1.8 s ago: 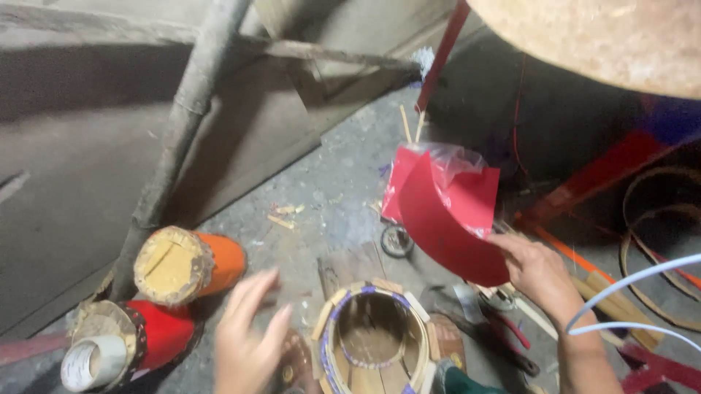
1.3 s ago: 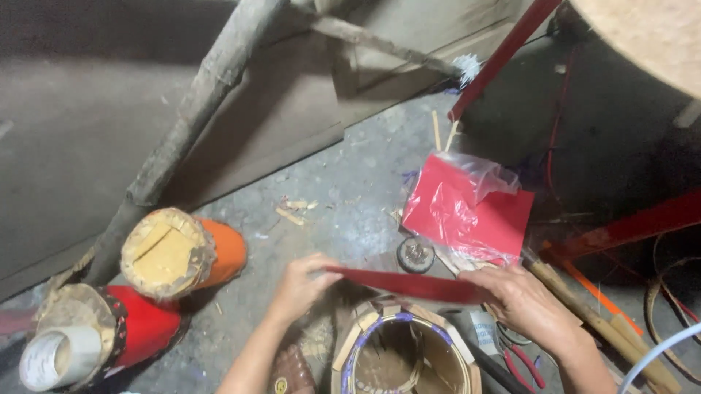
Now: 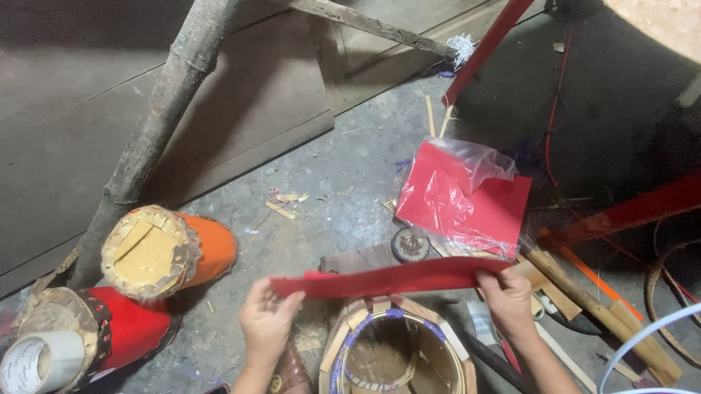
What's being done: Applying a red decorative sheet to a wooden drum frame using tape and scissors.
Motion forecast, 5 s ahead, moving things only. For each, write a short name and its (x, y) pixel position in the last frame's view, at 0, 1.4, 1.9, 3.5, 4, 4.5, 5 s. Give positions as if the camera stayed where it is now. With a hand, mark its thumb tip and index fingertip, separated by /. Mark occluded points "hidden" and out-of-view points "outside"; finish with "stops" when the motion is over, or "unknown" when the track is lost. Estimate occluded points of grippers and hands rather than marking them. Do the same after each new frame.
red decorative sheet: (392, 280) (377, 280) (367, 297) (343, 333) (335, 284) (361, 282) (371, 287)
wooden drum frame: (396, 352) (396, 352) (391, 364) (295, 351) (294, 335) (331, 336) (345, 347)
left hand: (301, 293)/(289, 278) (293, 320)/(310, 297) (313, 353)/(323, 333) outside unknown
right hand: (481, 271)/(475, 262) (453, 280)/(444, 271) (435, 350)/(431, 316) outside/(382, 359) (372, 386)/(363, 354) (362, 377)/(358, 326) (367, 364)/(367, 319)

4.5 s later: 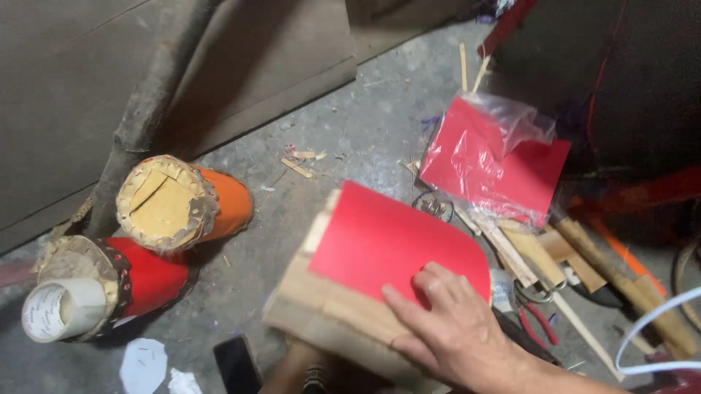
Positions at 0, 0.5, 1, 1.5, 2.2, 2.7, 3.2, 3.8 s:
red decorative sheet: (394, 246) (413, 246) (415, 251) (417, 257) (414, 260) (412, 252) (409, 224) (478, 210)
wooden drum frame: (367, 301) (378, 309) (379, 308) (375, 311) (376, 308) (378, 305) (380, 304) (391, 297)
left hand: (382, 355)/(386, 366) (284, 298)/(291, 293) (334, 254)/(336, 237) (320, 244)/(333, 237) (331, 252)/(334, 234) (334, 249)/(337, 226) (344, 266)/(336, 225) (384, 290)/(372, 244)
right hand: (393, 341)/(391, 291) (394, 327)/(394, 283) (399, 312)/(388, 299) (383, 317)/(379, 307) (381, 320)/(370, 307) (401, 332)/(398, 288) (461, 282)/(439, 259) (521, 266)/(500, 243)

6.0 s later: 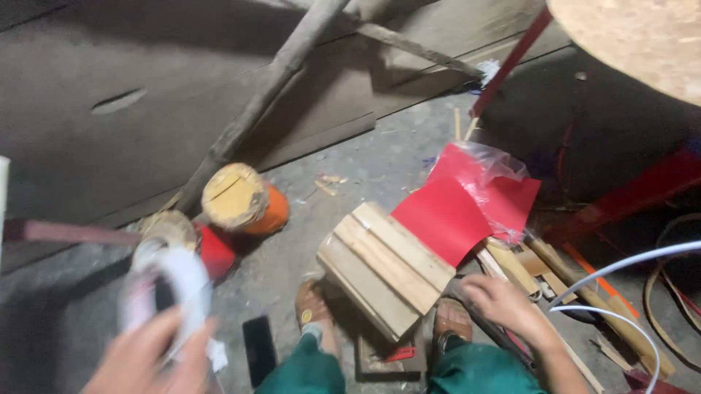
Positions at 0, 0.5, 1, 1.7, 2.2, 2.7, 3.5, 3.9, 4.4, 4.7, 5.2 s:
wooden drum frame: (386, 269) (394, 257) (397, 255) (393, 244) stops
white double-sided tape roll: (166, 298) (329, 237) (347, 244) (378, 250) (353, 298) (349, 267) (345, 256) stops
left hand: (235, 286)/(222, 277) (335, 242)/(330, 237) (363, 268)/(357, 262) (400, 263)/(391, 266) (379, 298)/(371, 289) (375, 265)/(361, 275) (376, 256)/(359, 264) stops
right hand: (464, 289)/(457, 293) (457, 259)/(438, 258) (466, 236)/(458, 225) (416, 250)/(415, 255) (458, 261)/(460, 273) (454, 249)/(456, 258) (458, 250)/(459, 258) (456, 251)/(459, 258) (457, 250)/(459, 256) (457, 250)/(458, 257) (461, 253)/(460, 262)

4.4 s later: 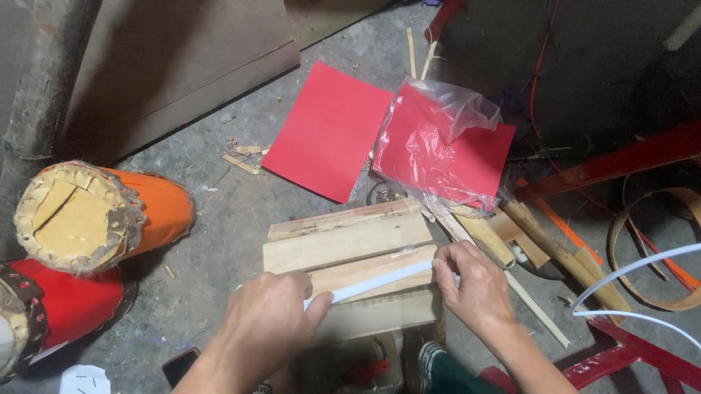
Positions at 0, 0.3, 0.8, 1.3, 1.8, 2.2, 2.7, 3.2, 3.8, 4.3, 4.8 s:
white double-sided tape roll: (279, 306) (279, 308) (282, 308) (281, 307) (278, 304) (294, 323) (293, 335) (281, 314) (231, 341) (227, 328) (239, 318)
left hand: (325, 297)/(299, 311) (325, 298)/(298, 311) (331, 299)/(299, 310) (330, 298)/(300, 309) (322, 293)/(293, 311) (328, 296)/(302, 309) (323, 297)/(300, 313) (311, 295)/(295, 314) (259, 306)/(251, 327) (266, 307)/(261, 322) (278, 305)/(264, 326)
right hand: (440, 262)/(443, 268) (440, 262)/(442, 268) (444, 262)/(443, 273) (440, 263)/(446, 273) (441, 264)/(445, 275) (440, 259)/(451, 268) (438, 259)/(443, 262) (431, 258)/(441, 263) (437, 259)/(439, 261) (440, 260)/(444, 264) (388, 296)/(370, 288)

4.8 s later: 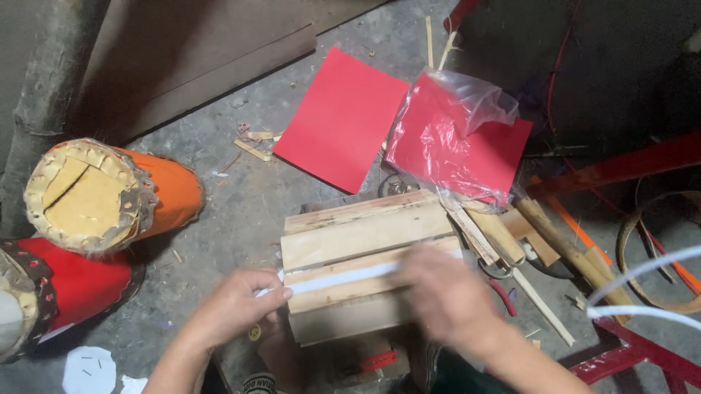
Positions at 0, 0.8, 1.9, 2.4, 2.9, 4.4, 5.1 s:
white double-sided tape roll: (252, 304) (254, 305) (253, 296) (249, 307) (241, 315) (234, 321) (226, 324)
small red scissors: (376, 362) (376, 362) (376, 362) (376, 362) (366, 368) (292, 277) (285, 281)
left hand: (291, 293)/(277, 314) (289, 293)/(276, 313) (273, 297)/(273, 316) (278, 293)/(276, 307) (262, 305)/(269, 315) (255, 314)/(265, 313) (243, 315)/(254, 311)
right hand: (406, 288)/(388, 279) (467, 266)/(482, 222) (410, 263)/(400, 249) (491, 335)/(476, 321) (395, 366)/(365, 353) (295, 284)/(308, 267) (285, 290)/(303, 272)

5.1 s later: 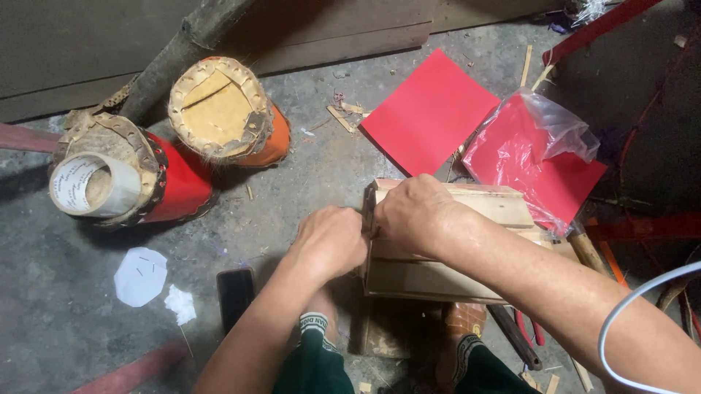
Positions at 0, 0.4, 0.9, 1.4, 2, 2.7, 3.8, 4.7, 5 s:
white double-sided tape roll: (334, 241) (298, 257) (302, 261) (187, 274) (211, 282) (217, 278) stops
small red scissors: (376, 228) (413, 350) (391, 326) (401, 320) stops
left hand: (351, 238)/(352, 242) (312, 252)/(323, 241) (312, 268)/(312, 236) (191, 278)/(175, 280) (229, 296)/(206, 271) (411, 278)/(418, 222) (487, 300)/(500, 244) (350, 218)/(358, 215) (378, 215)/(368, 220)
right hand: (380, 233)/(395, 224) (415, 354)/(409, 349) (417, 335)/(398, 313) (432, 328)/(414, 308) (439, 318)/(430, 300) (538, 239)/(541, 211) (526, 252)/(499, 235) (503, 256)/(486, 244) (503, 255)/(483, 243)

